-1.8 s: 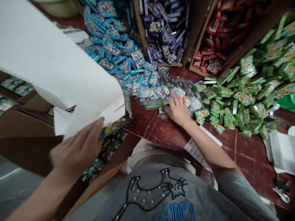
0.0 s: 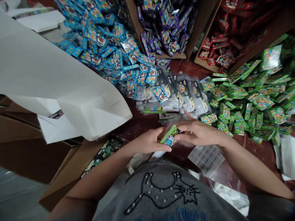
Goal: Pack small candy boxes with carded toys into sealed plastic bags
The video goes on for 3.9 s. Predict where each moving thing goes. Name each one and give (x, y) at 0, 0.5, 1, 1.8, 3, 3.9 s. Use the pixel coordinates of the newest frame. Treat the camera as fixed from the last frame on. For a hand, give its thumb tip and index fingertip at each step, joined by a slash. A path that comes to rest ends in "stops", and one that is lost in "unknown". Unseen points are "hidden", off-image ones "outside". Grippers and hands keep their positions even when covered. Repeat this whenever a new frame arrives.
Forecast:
plastic bag with printed toy card: (168, 138) (158, 127) (153, 138) stops
blue candy box: (160, 94) (160, 94) (159, 94) (174, 126) (168, 133) (168, 133)
red candy box: hidden hidden hidden hidden (215, 56) (210, 142)
green candy box: hidden hidden hidden hidden (205, 122) (219, 150)
left hand: (171, 147)/(173, 136) (155, 120)/(155, 123) (156, 103)/(169, 98) (175, 118)/(178, 116) (213, 62)/(215, 59) (200, 137)/(213, 138)
right hand: (174, 139)/(173, 140) (163, 127)/(163, 124) (172, 75)/(176, 72) (190, 118)/(183, 118) (204, 126)/(206, 118) (217, 159)/(225, 142)

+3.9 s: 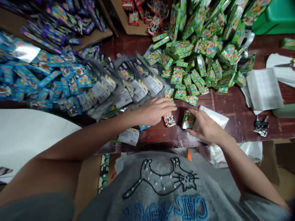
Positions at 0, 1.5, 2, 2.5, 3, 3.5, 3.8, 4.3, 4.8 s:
plastic bag with printed toy card: (128, 136) (127, 136) (133, 138) (131, 139) (129, 138) (133, 137) (135, 138) (137, 133) (135, 136)
blue candy box: (144, 127) (143, 120) (152, 124) (151, 120) (150, 125) (151, 133) (152, 134) (153, 128) hidden
purple candy box: hidden (152, 115) (163, 123) (159, 125) (158, 128) (159, 132) (157, 129) (158, 123) (156, 130)
red candy box: (169, 119) (176, 127) (176, 127) (170, 130) (165, 133) (160, 135) (161, 133) (162, 129) (161, 133)
left hand: (165, 117)/(178, 112) (148, 133)/(147, 108) (139, 149)/(146, 125) (133, 151)/(134, 133) (132, 147)/(127, 129) (136, 146)/(135, 127) (137, 145)/(137, 127) (139, 142)/(136, 124) (138, 143)/(138, 125)
right hand: (187, 130)/(187, 111) (181, 144)/(185, 109) (189, 140)/(193, 106) (155, 138)/(153, 114) (150, 136)/(149, 125) (161, 144)/(154, 124) (160, 140)/(152, 124) (159, 133)/(159, 118) (159, 140)/(154, 125)

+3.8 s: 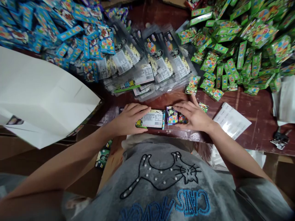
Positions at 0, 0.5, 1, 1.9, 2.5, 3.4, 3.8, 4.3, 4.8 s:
plastic bag with printed toy card: (147, 119) (151, 115) (149, 117) (160, 115) (160, 115) (163, 119) (177, 115) (179, 119) (179, 118)
blue candy box: (164, 120) (166, 114) hidden hidden hidden hidden hidden hidden hidden
purple candy box: (172, 115) (174, 110) (171, 117) hidden hidden hidden hidden hidden hidden
red candy box: (183, 118) (184, 115) (182, 118) (181, 116) (177, 117) hidden hidden hidden hidden
green candy box: (203, 108) (203, 108) (203, 108) (203, 108) (193, 105) (186, 109) (208, 82) (188, 100) (186, 102)
left hand: (147, 128)/(152, 109) (149, 125)/(151, 105) (149, 125)/(153, 107) (158, 125)/(162, 106) (158, 125)/(162, 107) (169, 120)/(168, 104) (181, 108)/(178, 105) (180, 116)/(174, 103) (177, 115)/(174, 99)
right hand: (173, 126)/(169, 108) (174, 120)/(178, 104) (173, 127)/(170, 110) (178, 125)/(178, 108) (198, 119)/(190, 102) (186, 124)/(181, 104) (212, 88)/(217, 68) (197, 101)/(191, 96) (191, 109)/(193, 95)

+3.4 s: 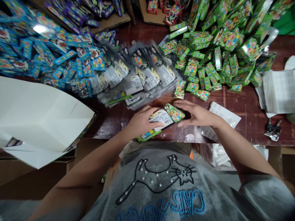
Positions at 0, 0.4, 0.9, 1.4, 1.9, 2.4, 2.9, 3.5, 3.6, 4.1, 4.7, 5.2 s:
plastic bag with printed toy card: (155, 124) (166, 120) (169, 123) (168, 122) (168, 125) (168, 126) (174, 128) (187, 128) (187, 127) (188, 126) (178, 123) (169, 126)
green candy box: (174, 112) (188, 85) (175, 104) (173, 106) hidden hidden hidden hidden hidden hidden hidden hidden
white sticker sheet: (221, 122) (221, 122) (221, 122) (221, 122) (221, 122) (221, 122) (221, 122) (210, 127) (209, 128) (210, 126) (188, 122) (188, 122)
left hand: (161, 124)/(159, 110) (169, 112)/(168, 109) (170, 120)/(163, 108) (167, 119)/(162, 104) (163, 108)/(166, 109) (168, 111)/(167, 111) (177, 114)/(174, 113) (197, 115)/(201, 105) (200, 114)/(204, 104) (201, 111)/(200, 108) (180, 103)/(178, 95) (171, 113)/(170, 111)
right hand: (177, 126)/(170, 108) (191, 90)/(194, 72) (183, 103)/(178, 100) (178, 111)/(178, 99) (178, 115)/(177, 106) (177, 116)/(174, 114) (193, 115)/(188, 114) (203, 107)/(204, 109) (202, 106)/(203, 111) (207, 107)/(207, 109) (190, 111)/(205, 85) (182, 114)/(203, 89)

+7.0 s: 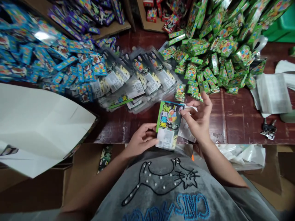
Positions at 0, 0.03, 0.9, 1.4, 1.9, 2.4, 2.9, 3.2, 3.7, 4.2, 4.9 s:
plastic bag with printed toy card: (169, 125) (168, 127) (158, 136) (155, 138) (158, 136) (162, 138) (163, 134) (149, 123) (149, 123) (149, 123) (129, 111)
white sticker sheet: (187, 126) (187, 126) (187, 126) (187, 126) (187, 126) (187, 126) (187, 126) (191, 123) (202, 128) (209, 123) (214, 121)
left hand: (160, 139)/(156, 124) (159, 136)/(155, 122) (159, 128)/(159, 115) (159, 121)/(158, 120) (161, 122)/(161, 119) (164, 122)/(164, 123) (155, 120)/(152, 113) (154, 110)/(147, 95) (202, 116)/(197, 114) (204, 107)/(194, 112) (146, 123)/(148, 114)
right hand: (181, 113)/(201, 91) (180, 114)/(199, 92) (173, 123)/(192, 99) (167, 122)/(175, 94) (169, 119)/(177, 93) (171, 127)/(172, 125) (167, 124)/(164, 112) (198, 117)/(202, 110) (219, 118)/(216, 119) (227, 112)/(221, 119) (207, 105)/(225, 87)

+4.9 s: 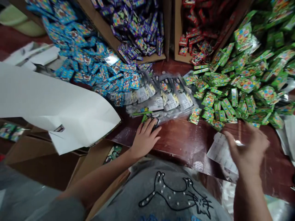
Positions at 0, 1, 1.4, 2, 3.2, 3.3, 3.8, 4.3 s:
plastic bag with printed toy card: (148, 123) (125, 133) (125, 133) (125, 133) (125, 133) (125, 133) (125, 133) hidden
plastic bag with printed toy card: hidden (176, 129) (158, 113) (170, 141) (159, 137) stops
blue candy box: hidden hidden hidden hidden (131, 77) (130, 76) (166, 114) (175, 123)
purple candy box: hidden hidden hidden hidden hidden hidden (141, 45) (165, 72)
left hand: (158, 135)/(162, 128) (159, 113)/(164, 111) (159, 119)/(160, 112) (164, 155)/(165, 142) (138, 87)/(139, 76) (137, 87)/(138, 77) (167, 121)/(169, 111) (169, 110)/(166, 107)
right hand: (222, 134)/(243, 121) (204, 121)/(197, 123) (151, 151)/(151, 140) (163, 144)/(163, 145) (138, 65)/(130, 48) (134, 62)/(129, 47) (136, 55)/(145, 49) (164, 75)/(163, 74)

